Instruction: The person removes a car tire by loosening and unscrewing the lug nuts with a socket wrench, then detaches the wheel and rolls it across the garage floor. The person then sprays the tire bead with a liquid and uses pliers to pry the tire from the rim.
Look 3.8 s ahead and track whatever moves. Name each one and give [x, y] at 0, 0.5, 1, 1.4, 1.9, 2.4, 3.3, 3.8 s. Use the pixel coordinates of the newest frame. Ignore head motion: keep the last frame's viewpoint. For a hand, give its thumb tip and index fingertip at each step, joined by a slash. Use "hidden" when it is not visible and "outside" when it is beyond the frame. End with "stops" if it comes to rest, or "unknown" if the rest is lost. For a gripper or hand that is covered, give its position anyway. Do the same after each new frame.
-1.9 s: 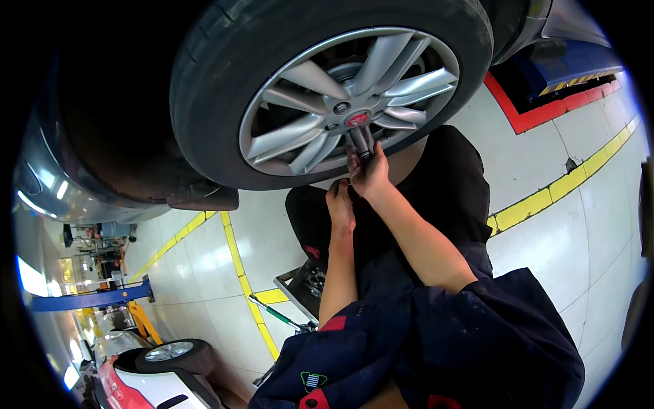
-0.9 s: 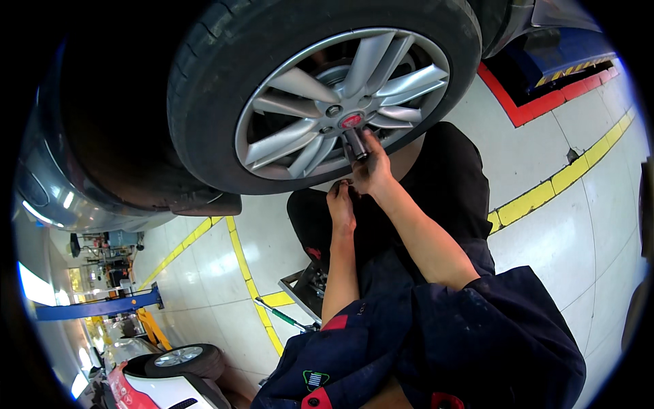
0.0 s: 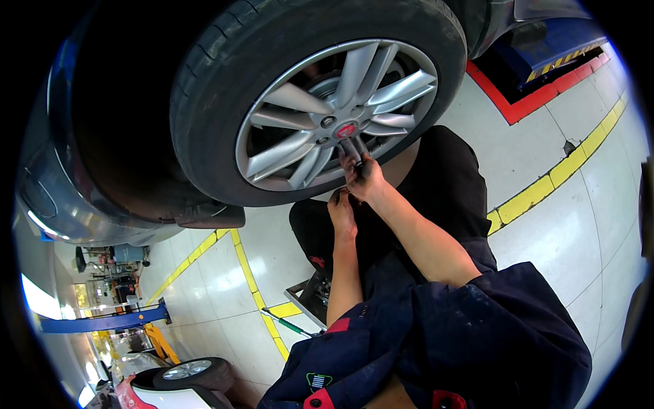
dark metal deep socket: [352, 152] [344, 159] [346, 153] [349, 153] [348, 160] [360, 192] [337, 134] [329, 138]
left hand: [342, 189]/[350, 189] [341, 190]/[348, 190] [335, 191]/[344, 192] [336, 191]/[345, 192] [336, 193]/[344, 192] [345, 188]/[354, 196] [319, 290]/[326, 285] [326, 305]/[330, 298]
right hand: [356, 148]/[345, 150] [351, 154]/[348, 151] [353, 151]/[348, 154] [359, 150]/[348, 157] [355, 152]/[352, 152] [352, 182]/[357, 181] [346, 133]/[346, 143] [335, 132]/[334, 146]

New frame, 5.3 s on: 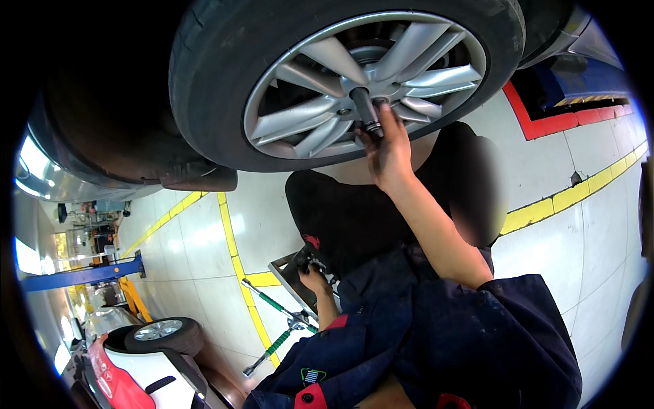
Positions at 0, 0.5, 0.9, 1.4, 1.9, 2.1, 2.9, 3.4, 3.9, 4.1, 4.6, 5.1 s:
left hand: [310, 264]/[304, 259] [288, 241]/[285, 235] [337, 161]/[338, 152] [356, 120]/[375, 121] [343, 113]/[367, 108] [345, 113]/[364, 106] [353, 115]/[363, 109] [353, 119]/[364, 108] [357, 120]/[367, 110] [349, 118]/[364, 109] [353, 118]/[366, 109] [349, 119]/[360, 112]
right hand: [373, 111]/[363, 109] [379, 112]/[364, 110] [363, 130]/[373, 98] [400, 127]/[400, 107] [412, 141]/[407, 143] [414, 140]/[408, 141] [411, 140]/[405, 142] stops

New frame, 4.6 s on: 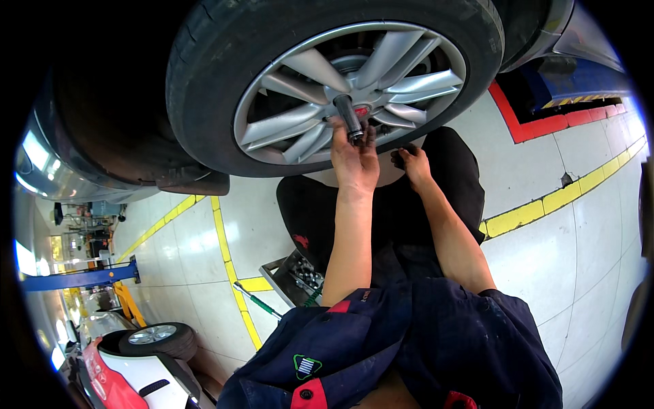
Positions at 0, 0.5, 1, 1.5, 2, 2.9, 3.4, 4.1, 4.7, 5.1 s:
dark metal deep socket: [349, 118] [345, 118] [346, 115] [349, 118] [349, 118] [349, 119] [349, 118] [355, 152] [350, 192] [351, 189]
chrome lug nut: hidden hidden hidden hidden hidden hidden hidden [349, 128] [343, 169] [338, 171]
left hand: [341, 124]/[354, 116] [338, 126]/[348, 119] [337, 126]/[347, 116] [340, 124]/[353, 116] [327, 123]/[346, 114] [338, 122]/[358, 115] [336, 122]/[358, 117] [339, 138]/[361, 139] [341, 169]/[351, 169] [337, 168]/[346, 168]
right hand: [400, 148]/[396, 150] [398, 148]/[394, 149] [399, 148]/[394, 150] [398, 148]/[392, 151] [399, 148]/[393, 151] [397, 149]/[393, 152] [398, 149]/[392, 152] [387, 142]/[377, 148] [348, 169]/[344, 175] [346, 173]/[342, 171]

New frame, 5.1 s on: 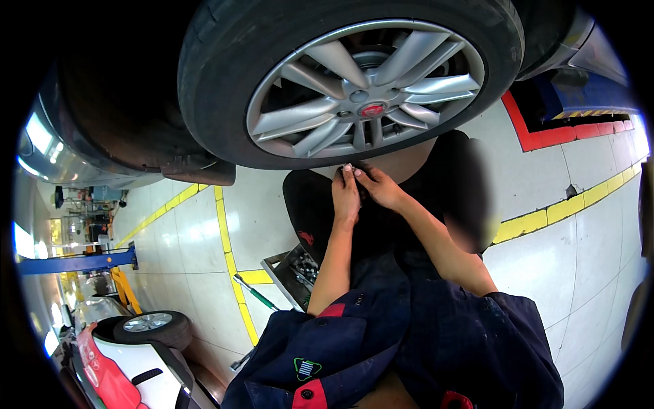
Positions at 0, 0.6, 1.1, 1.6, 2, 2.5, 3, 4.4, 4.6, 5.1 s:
dark metal deep socket: [361, 186] [358, 184] [345, 140] [342, 132] [345, 133] [348, 128] [348, 123] [343, 126] [350, 123] [349, 123]
left hand: [347, 165]/[356, 165] [336, 167]/[340, 162] [281, 235]/[290, 234] [296, 260]/[303, 252] [311, 263]/[317, 265] [316, 262]/[320, 263] [308, 262]/[310, 263] outside outside outside
right hand: [356, 170]/[352, 167] [350, 191]/[349, 179] [338, 135]/[338, 139] [348, 122]/[340, 129] [342, 129]/[339, 133] [345, 125]/[343, 128] [355, 114]/[348, 122] [335, 118]/[350, 124] [338, 124]/[349, 128] [361, 116]/[346, 125]

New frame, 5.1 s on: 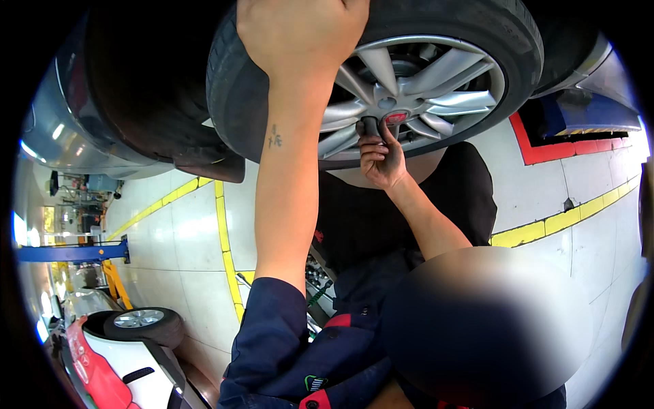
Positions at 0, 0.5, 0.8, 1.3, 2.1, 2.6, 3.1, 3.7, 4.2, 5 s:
left hand: outside outside outside outside [363, 137]/[350, 119] [368, 134]/[360, 133] [373, 129]/[380, 129] [375, 137]/[388, 141] [380, 142]/[393, 148] [348, 146]/[366, 155]
right hand: [382, 121]/[368, 130] [384, 129]/[366, 127] [389, 128]/[378, 125] [372, 133]/[373, 129] [363, 151]/[372, 129] [371, 150]/[381, 126] [404, 138]/[403, 122] [391, 115]/[376, 133] [393, 120]/[375, 137] [390, 132]/[383, 140]

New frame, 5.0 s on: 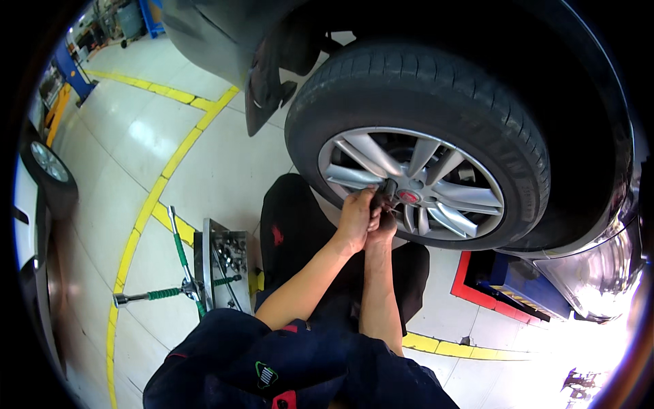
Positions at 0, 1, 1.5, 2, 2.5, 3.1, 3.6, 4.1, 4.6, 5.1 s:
dark metal deep socket: [384, 194] [393, 195] [386, 195] [379, 194] [385, 195] [337, 220] [239, 238] hidden hidden hidden
metal tray of tools and nuts: [227, 265] [227, 265] [227, 265] [227, 265] [227, 265] [227, 265] [227, 265] [227, 265] [212, 321] [219, 344]
cross lug wrench with green grips: [191, 287] [191, 287] [191, 287] [191, 287] [191, 287] [191, 287] [191, 287] [191, 287] [188, 353] [186, 365]
left hand: [369, 187]/[377, 203] [352, 208]/[352, 215] [352, 208]/[353, 215] [336, 199]/[340, 203] [347, 198]/[352, 205] [314, 195]/[323, 201] [246, 246]/[236, 243] [217, 220]/[206, 208] [180, 292]/[166, 280] [240, 244]/[238, 236]
right hand: [389, 201]/[383, 202] [388, 194]/[394, 191] [391, 200]/[387, 193] [397, 197]/[380, 188] [392, 198]/[392, 193] [333, 233]/[338, 222] [350, 237]/[351, 224] [355, 239]/[352, 229] [396, 207]/[365, 192] [481, 216]/[478, 206]

